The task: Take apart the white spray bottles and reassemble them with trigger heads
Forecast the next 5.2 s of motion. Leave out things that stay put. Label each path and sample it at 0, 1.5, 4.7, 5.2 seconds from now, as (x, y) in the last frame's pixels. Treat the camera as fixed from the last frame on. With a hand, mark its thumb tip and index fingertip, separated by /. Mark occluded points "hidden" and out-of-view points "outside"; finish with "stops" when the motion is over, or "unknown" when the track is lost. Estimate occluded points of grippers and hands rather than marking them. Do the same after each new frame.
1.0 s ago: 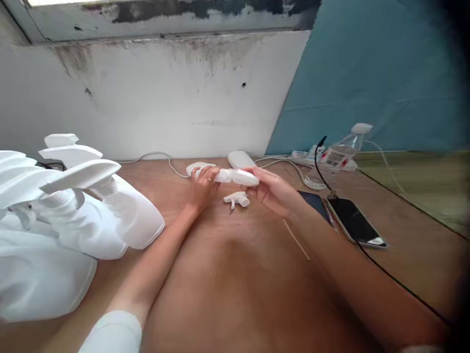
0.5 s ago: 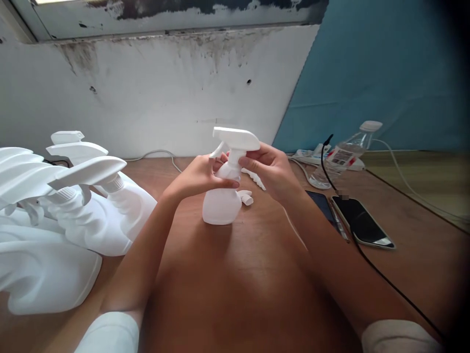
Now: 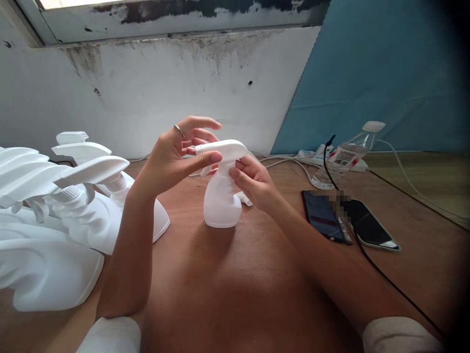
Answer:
white plastic bottle body: (222, 201) (223, 210) (155, 182) (155, 182)
white trigger spray head: (222, 151) (232, 162) (129, 142) (129, 142)
left hand: (221, 157)/(221, 134) (218, 158)/(223, 158) unknown
right hand: (233, 169)/(220, 153) (219, 177)/(221, 169) (163, 164)/(165, 154) (253, 194)/(249, 192)

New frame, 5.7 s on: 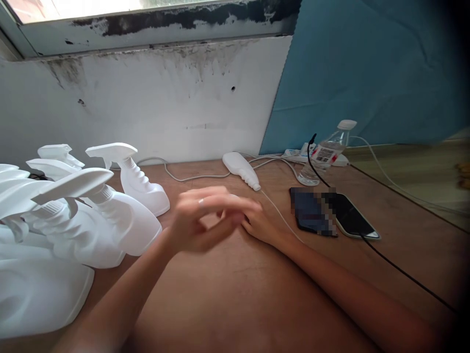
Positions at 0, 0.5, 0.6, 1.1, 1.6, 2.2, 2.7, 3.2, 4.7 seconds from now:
white trigger spray head: (229, 202) (226, 204) (226, 203) (228, 209) (225, 213) (227, 212) stops
thin white dip tube: (283, 218) (283, 218) (283, 218) (283, 218) (283, 218) (283, 218) (283, 218) (263, 204) (279, 185)
right hand: (238, 214)/(234, 214) (237, 218)/(231, 216) (237, 217)/(230, 215) (239, 212)/(235, 212) (239, 214)/(233, 213) (236, 218)/(230, 212) (240, 215)/(232, 212) (267, 207)/(267, 211) (272, 192)/(274, 181)

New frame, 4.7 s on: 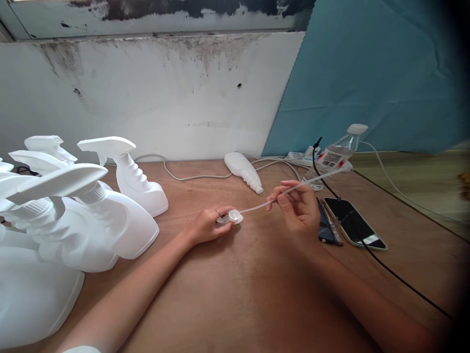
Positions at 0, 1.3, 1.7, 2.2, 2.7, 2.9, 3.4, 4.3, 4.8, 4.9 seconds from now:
white plastic bottle body: (243, 170) (243, 170) (243, 170) (243, 170) (244, 168) (245, 168) (229, 173) (225, 177) (230, 181) (228, 184)
white trigger spray head: (231, 218) (232, 217) (229, 218) (229, 216) (289, 246) (308, 271) (313, 307) (298, 283) (298, 154) (276, 148)
thin white dip tube: (290, 190) (279, 176) (254, 165) (232, 170) (282, 196) (297, 209) (278, 231) (272, 221) (259, 167) (249, 167)
left hand: (231, 224)/(236, 213) (231, 225)/(238, 212) (232, 224)/(237, 213) (234, 223)/(234, 208) (242, 187)/(254, 176) (251, 185)/(264, 181) (235, 187)/(247, 179) (230, 194)/(243, 184) (231, 187)/(240, 170) (229, 186)/(238, 167)
right hand: (280, 197)/(283, 185) (242, 211)/(240, 213) (236, 210)/(239, 218) (234, 218)/(233, 213) (291, 227)/(288, 219) (309, 246)/(304, 235) (305, 274)/(296, 264) (304, 263)/(300, 250) (318, 172)/(296, 160) (277, 173)/(273, 152)

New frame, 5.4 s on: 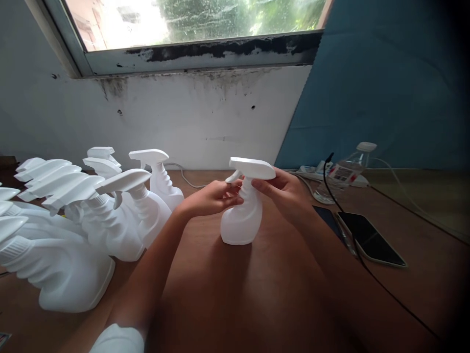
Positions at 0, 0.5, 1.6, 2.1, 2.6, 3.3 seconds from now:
white plastic bottle body: (242, 216) (247, 216) (249, 220) (250, 219) (248, 221) (252, 222)
left hand: (245, 201)/(254, 194) (242, 180)/(245, 155) (239, 177)/(244, 170) (239, 178)/(244, 172) stops
right hand: (253, 181)/(249, 173) (252, 183)/(245, 172) (245, 191)/(245, 181) (244, 193)/(244, 180) (243, 193)/(243, 180) (249, 193)/(240, 188)

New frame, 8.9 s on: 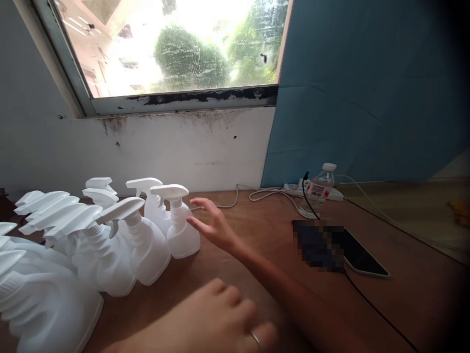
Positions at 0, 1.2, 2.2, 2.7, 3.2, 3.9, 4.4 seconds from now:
white plastic bottle body: (183, 233) (234, 218) (220, 201) (225, 179) (225, 177) (235, 177) (235, 179)
white trigger spray head: (171, 193) (243, 160) (404, 116) (452, 116) (430, 120) (392, 123) (252, 207)
thin white dip tube: hidden hidden (301, 177) (325, 181) (321, 184) (316, 193) (297, 274)
right hand: (190, 221)/(192, 206) (237, 173)/(230, 172) (382, 131)/(363, 127) (439, 130)/(409, 127) (426, 131)/(397, 130) (407, 127)/(364, 134) (258, 202)/(259, 218)

